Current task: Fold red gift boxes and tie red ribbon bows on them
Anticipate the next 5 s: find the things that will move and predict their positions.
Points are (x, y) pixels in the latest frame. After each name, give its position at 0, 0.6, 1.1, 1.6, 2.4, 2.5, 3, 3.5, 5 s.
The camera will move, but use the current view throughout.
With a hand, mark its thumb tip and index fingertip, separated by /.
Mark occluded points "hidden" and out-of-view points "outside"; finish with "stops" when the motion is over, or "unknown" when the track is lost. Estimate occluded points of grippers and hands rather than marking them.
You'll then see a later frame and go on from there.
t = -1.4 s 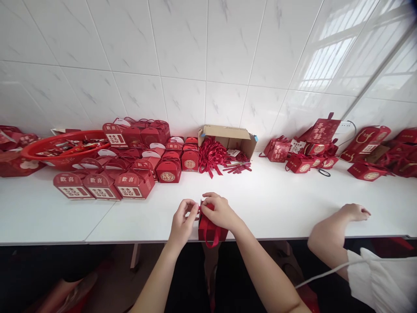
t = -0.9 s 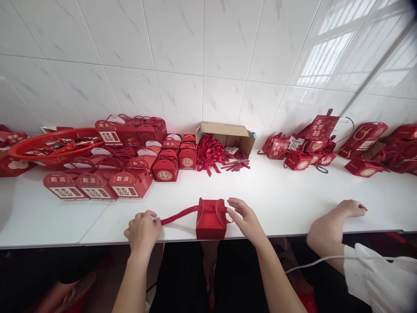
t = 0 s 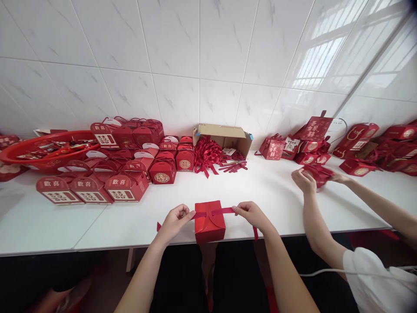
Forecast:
left hand: (197, 210)/(189, 217) (195, 232)/(196, 220) (177, 213)/(180, 205) (160, 198)/(163, 195) (197, 170)/(200, 163) (197, 170)/(200, 163) (200, 169)/(206, 166) (195, 166)/(202, 172) (170, 198)/(168, 190)
right hand: (232, 207)/(237, 218) (229, 223)/(227, 239) (235, 209)/(231, 206) (250, 197)/(247, 198) (236, 170)/(231, 174) (236, 170)/(231, 174) (236, 166)/(234, 167) (239, 164)/(236, 165) (261, 196)/(258, 197)

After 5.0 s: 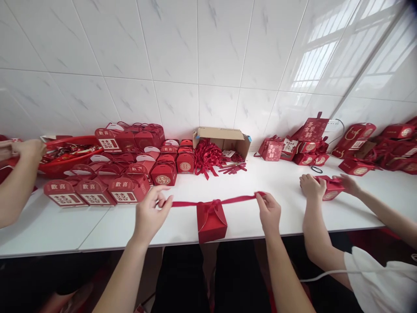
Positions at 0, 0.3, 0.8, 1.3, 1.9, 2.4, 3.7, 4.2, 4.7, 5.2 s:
small square red gift box: (212, 221) (211, 221) (211, 222) (213, 224) (214, 224) (210, 225) (207, 227) (207, 230) (207, 224) (210, 224)
red satin ribbon: (212, 204) (211, 213) (211, 215) (213, 217) (220, 209) (208, 216) (215, 207) (209, 213) stops
left hand: (171, 199)/(169, 191) (173, 218)/(173, 216) (206, 215)/(196, 219) (206, 218)/(187, 223) (213, 208)/(212, 203) (206, 213)/(204, 208) (211, 193)/(215, 193) (206, 215)/(205, 214) (205, 211)/(204, 211) (204, 206)/(204, 205)
right hand: (258, 195)/(256, 196) (257, 206)/(258, 203) (218, 212)/(225, 220) (228, 211)/(234, 222) (230, 212)/(227, 216) (216, 211)/(210, 212) (210, 209)/(211, 224) (211, 211)/(214, 211) (210, 214)/(207, 215) (212, 210)/(208, 215)

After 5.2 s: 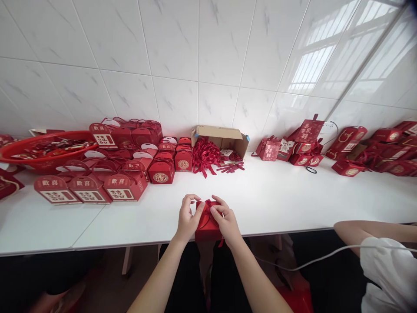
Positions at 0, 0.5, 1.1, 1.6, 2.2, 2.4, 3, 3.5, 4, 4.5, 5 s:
red satin ribbon: (208, 210) (212, 214) (210, 219) (208, 220) (212, 225) (211, 224) (211, 224) (212, 224) (211, 219) stops
left hand: (203, 205)/(202, 203) (204, 209)/(208, 208) (206, 210)/(210, 211) (204, 210)/(208, 210) (204, 208)/(204, 212) (205, 213)/(204, 213) (207, 220)/(201, 220) (207, 215)/(201, 221) (211, 210)/(208, 214) (212, 215)/(209, 217) (213, 213)/(211, 217)
right hand: (210, 208)/(206, 213) (219, 211)/(214, 207) (217, 207)/(212, 200) (218, 211)/(206, 212) (221, 216)/(205, 222) (221, 215)/(205, 221) (221, 216)/(205, 223) (220, 216)/(205, 224) (218, 212)/(214, 216) (219, 206)/(227, 208) (218, 207)/(228, 208)

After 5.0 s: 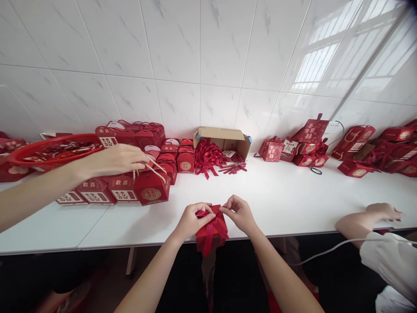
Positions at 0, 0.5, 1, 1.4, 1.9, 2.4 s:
small square red gift box: (211, 228) (211, 229) (209, 229) (210, 226) (323, 180) (323, 180)
red satin ribbon: (212, 221) (211, 223) (211, 222) (209, 220) (324, 174) (324, 174)
left hand: (214, 215)/(212, 218) (214, 220)/(210, 221) (210, 214)/(209, 207) (189, 212)/(185, 208) (192, 220)/(190, 212) (191, 219)/(191, 212)
right hand: (220, 208)/(230, 209) (224, 209)/(236, 213) (232, 219)/(227, 204) (217, 242)/(223, 201) (241, 212)/(245, 203) (199, 190)/(206, 182)

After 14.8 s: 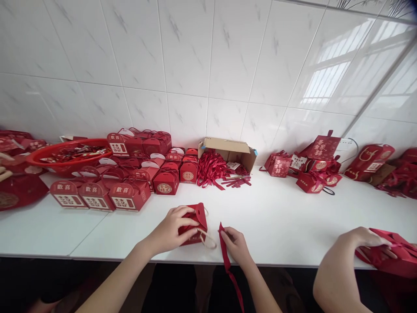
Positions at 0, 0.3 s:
left hand: (194, 227)/(198, 224) (200, 225)/(197, 205)

